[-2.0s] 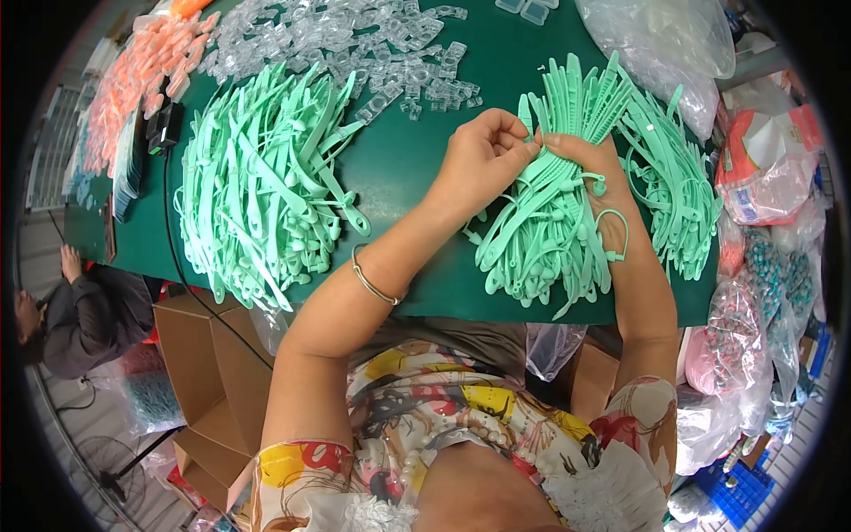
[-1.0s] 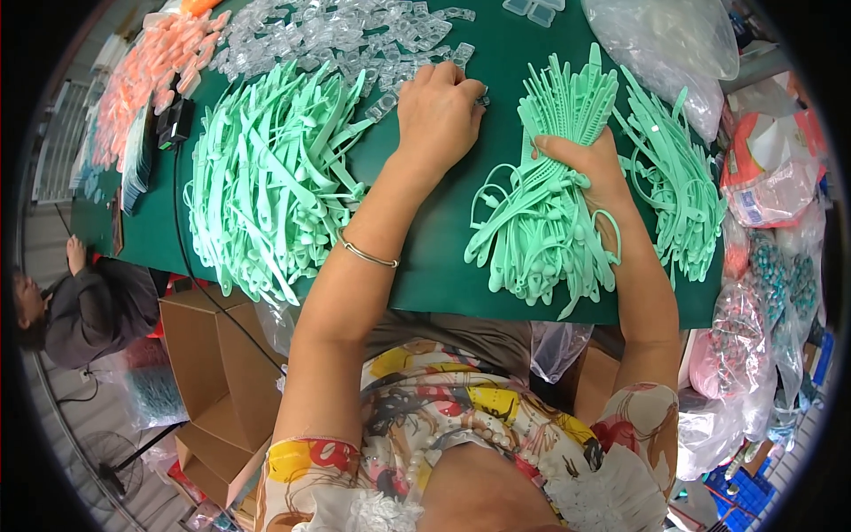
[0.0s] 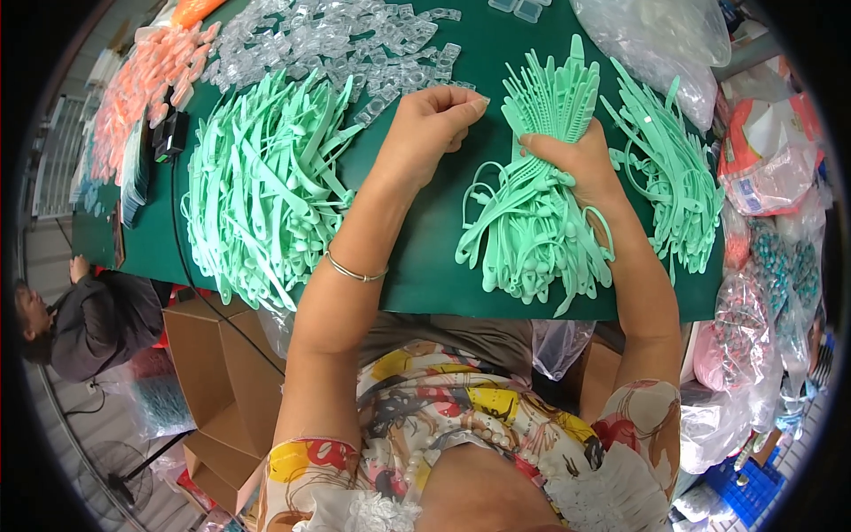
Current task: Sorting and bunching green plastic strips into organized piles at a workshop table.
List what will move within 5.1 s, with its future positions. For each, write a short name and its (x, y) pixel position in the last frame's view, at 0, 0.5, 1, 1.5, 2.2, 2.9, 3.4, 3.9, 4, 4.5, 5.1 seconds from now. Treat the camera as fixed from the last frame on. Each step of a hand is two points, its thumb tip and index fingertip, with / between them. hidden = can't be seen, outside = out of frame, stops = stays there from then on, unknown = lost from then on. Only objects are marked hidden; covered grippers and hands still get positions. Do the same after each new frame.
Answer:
small clear plastic buckle: (484, 100) (497, 116) (511, 129) (499, 118) (497, 135) (498, 139) hidden hidden hidden hidden hidden
small clear plastic buckle: hidden hidden hidden hidden (466, 90) (488, 96) (500, 101) (504, 113) (505, 119) (519, 128) (518, 124)
left hand: (484, 102)/(484, 106) (502, 117)/(495, 119) (502, 127)/(490, 136) (502, 117)/(500, 133) (469, 100)/(461, 86) (484, 97)/(483, 98) (486, 98)/(492, 95) (502, 109)/(497, 118) (498, 113)/(488, 120) (521, 124)/(515, 139) (497, 110)/(491, 120)

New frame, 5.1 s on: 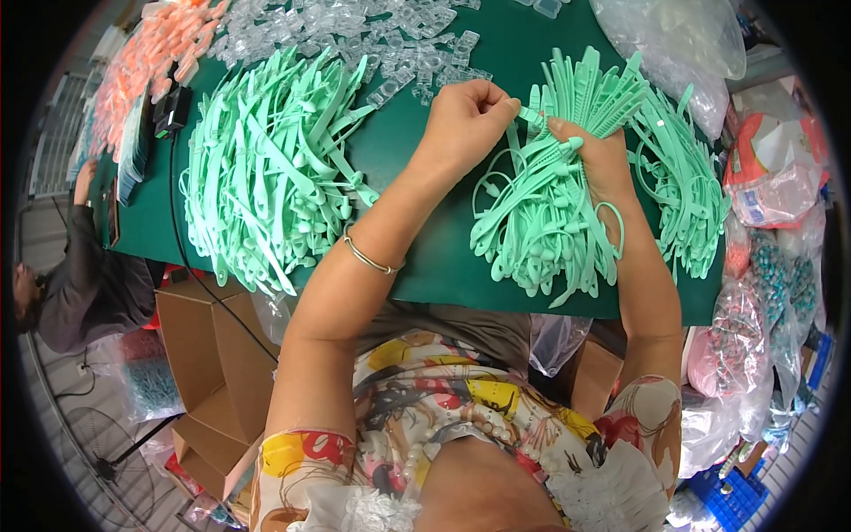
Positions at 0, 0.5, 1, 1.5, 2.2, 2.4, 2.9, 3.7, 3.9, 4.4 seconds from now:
small clear plastic buckle: hidden hidden (484, 92) (484, 89) (532, 106) (533, 109) (528, 97) (523, 122) (531, 123) (530, 114)
left hand: (515, 101)/(507, 110) (499, 95)/(490, 92) (472, 99)/(480, 80) (476, 94)/(472, 82) (528, 112)/(525, 98) (529, 114)/(526, 102) (523, 101)/(523, 88) (519, 120)/(503, 129) (521, 124)/(508, 130) (528, 107)/(523, 126)
right hand: (554, 117)/(556, 103) (556, 123)/(560, 106) (553, 123)/(555, 105) (556, 126)/(554, 108) (557, 122)/(551, 100) (554, 119)/(550, 99) (550, 123)/(541, 103) (544, 129)/(539, 109) (539, 132)/(539, 108) (535, 136)/(537, 109)

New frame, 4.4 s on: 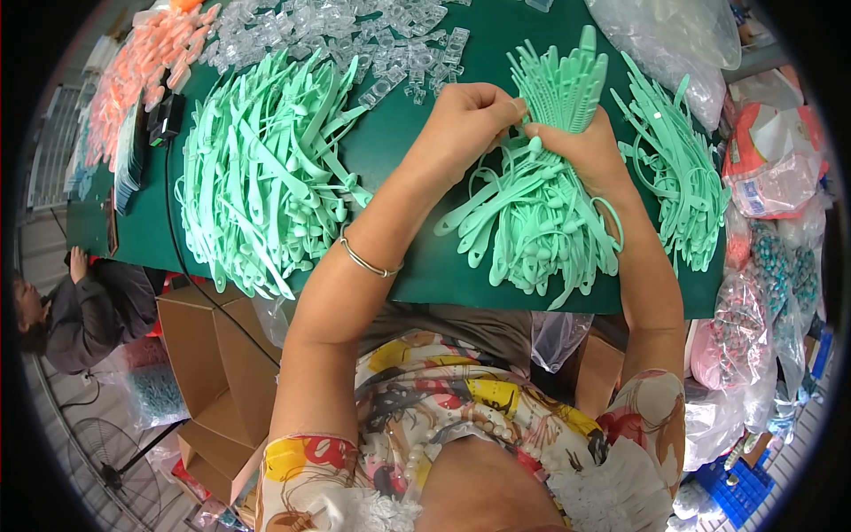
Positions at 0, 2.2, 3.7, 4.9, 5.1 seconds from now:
left hand: (521, 102)/(517, 121) (511, 95)/(502, 101) (482, 80)/(472, 84) (458, 116)/(452, 103) (464, 106)/(459, 94)
right hand: (529, 132)/(531, 104) (531, 126)/(533, 101) (547, 115)/(544, 98) (541, 118)/(539, 102) (539, 118)/(538, 100)

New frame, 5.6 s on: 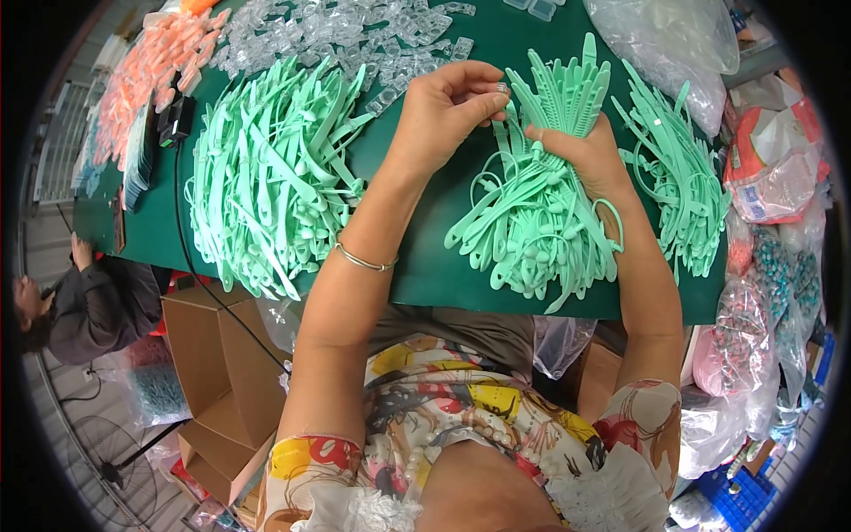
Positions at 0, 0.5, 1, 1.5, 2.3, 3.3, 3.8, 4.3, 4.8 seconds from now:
small clear plastic buckle: (503, 88) (506, 84) (515, 96) (499, 99) (527, 120) hidden hidden hidden hidden
left hand: (502, 94)/(503, 82) (501, 89)/(504, 76) (507, 104)/(511, 87) (497, 96)/(490, 110) (525, 118)/(511, 135) (495, 83)/(496, 100) (502, 80)/(503, 85) (437, 94)/(436, 84) (443, 111)/(438, 104)
right hand: (537, 130)/(535, 109) (535, 133)/(530, 110) (533, 134)/(529, 108) (537, 132)/(533, 109) (530, 137)/(533, 111) (533, 130)/(535, 108) (552, 128)/(547, 105) stops

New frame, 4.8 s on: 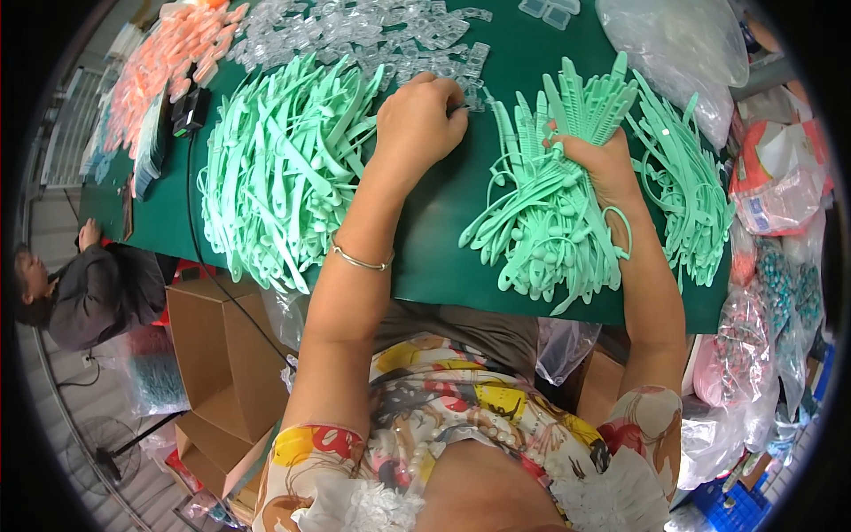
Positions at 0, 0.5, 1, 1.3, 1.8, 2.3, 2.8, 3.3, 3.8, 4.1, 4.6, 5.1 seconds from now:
bunch of mint green plastic straps: (561, 181) (563, 178) (564, 177) (558, 179) (552, 180) (563, 182) (560, 182) (562, 179) (559, 179) (565, 181) (574, 188) (552, 203)
small clear plastic buckle: (464, 106) (528, 126) (543, 133) (547, 127) hidden hidden hidden hidden hidden hidden hidden hidden
small clear plastic buckle: hidden hidden hidden hidden hidden hidden (427, 103) (514, 90) (519, 89) hidden hidden hidden
left hand: (456, 115)/(452, 108) (525, 134)/(524, 121) (533, 138)/(530, 125) (541, 128)/(528, 141) (520, 112)/(515, 127) (497, 126)/(486, 122) (424, 108)/(420, 100) (512, 99)/(506, 89) (507, 88)/(505, 81) (488, 86)/(484, 78) (541, 75)/(545, 62) (551, 68)/(554, 57)
right hand: (565, 138)/(555, 117) (556, 137)/(551, 117) (556, 135)/(552, 117) (554, 141)/(552, 118) (544, 142)/(542, 120) (561, 131)/(559, 114) (560, 131)/(557, 116) (556, 130)/(553, 121) (551, 134)/(545, 118) (559, 129)/(554, 121) (584, 126)/(572, 124) (533, 182)/(536, 156)

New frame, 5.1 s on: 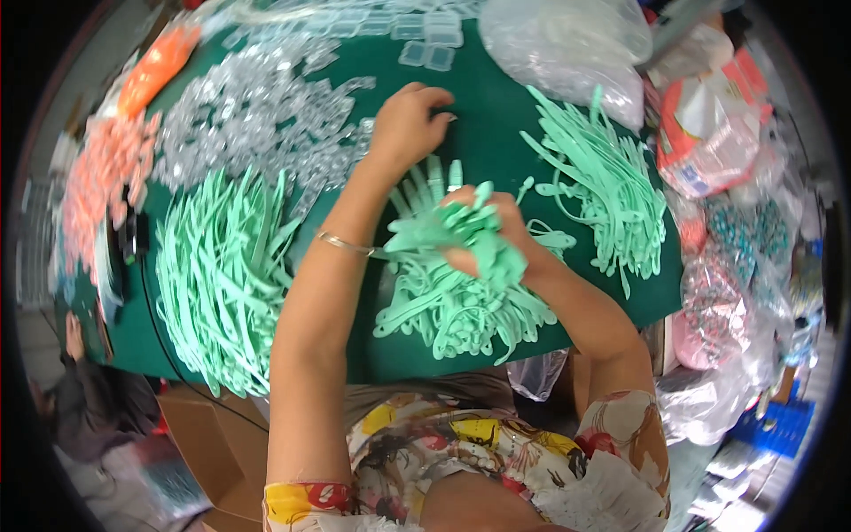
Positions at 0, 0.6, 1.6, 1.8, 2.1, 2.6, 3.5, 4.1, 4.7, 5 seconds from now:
bunch of mint green plastic straps: (465, 266) (464, 285) (469, 297) (472, 298) (473, 274) (472, 248) (465, 245) stops
small clear plastic buckle: hidden hidden hidden hidden hidden (364, 183) (402, 165) (414, 176) (429, 195) (435, 202)
left hand: (446, 116)/(447, 102) (438, 159)/(443, 144) (471, 258)/(471, 224) (471, 266)/(476, 229) (355, 231)/(353, 211) (370, 193)/(364, 185) (387, 170)/(392, 161) (409, 181)/(407, 171) (425, 194)/(416, 212) (435, 201)/(431, 219)
right hand: (443, 250)/(439, 226) (426, 281)/(427, 254) (458, 325)/(450, 313) (461, 328)/(451, 315) (457, 266)/(452, 230) (453, 205)/(448, 187) (448, 209)/(444, 189) (447, 209)/(443, 188) (449, 206)/(447, 179) (445, 211)/(445, 182)

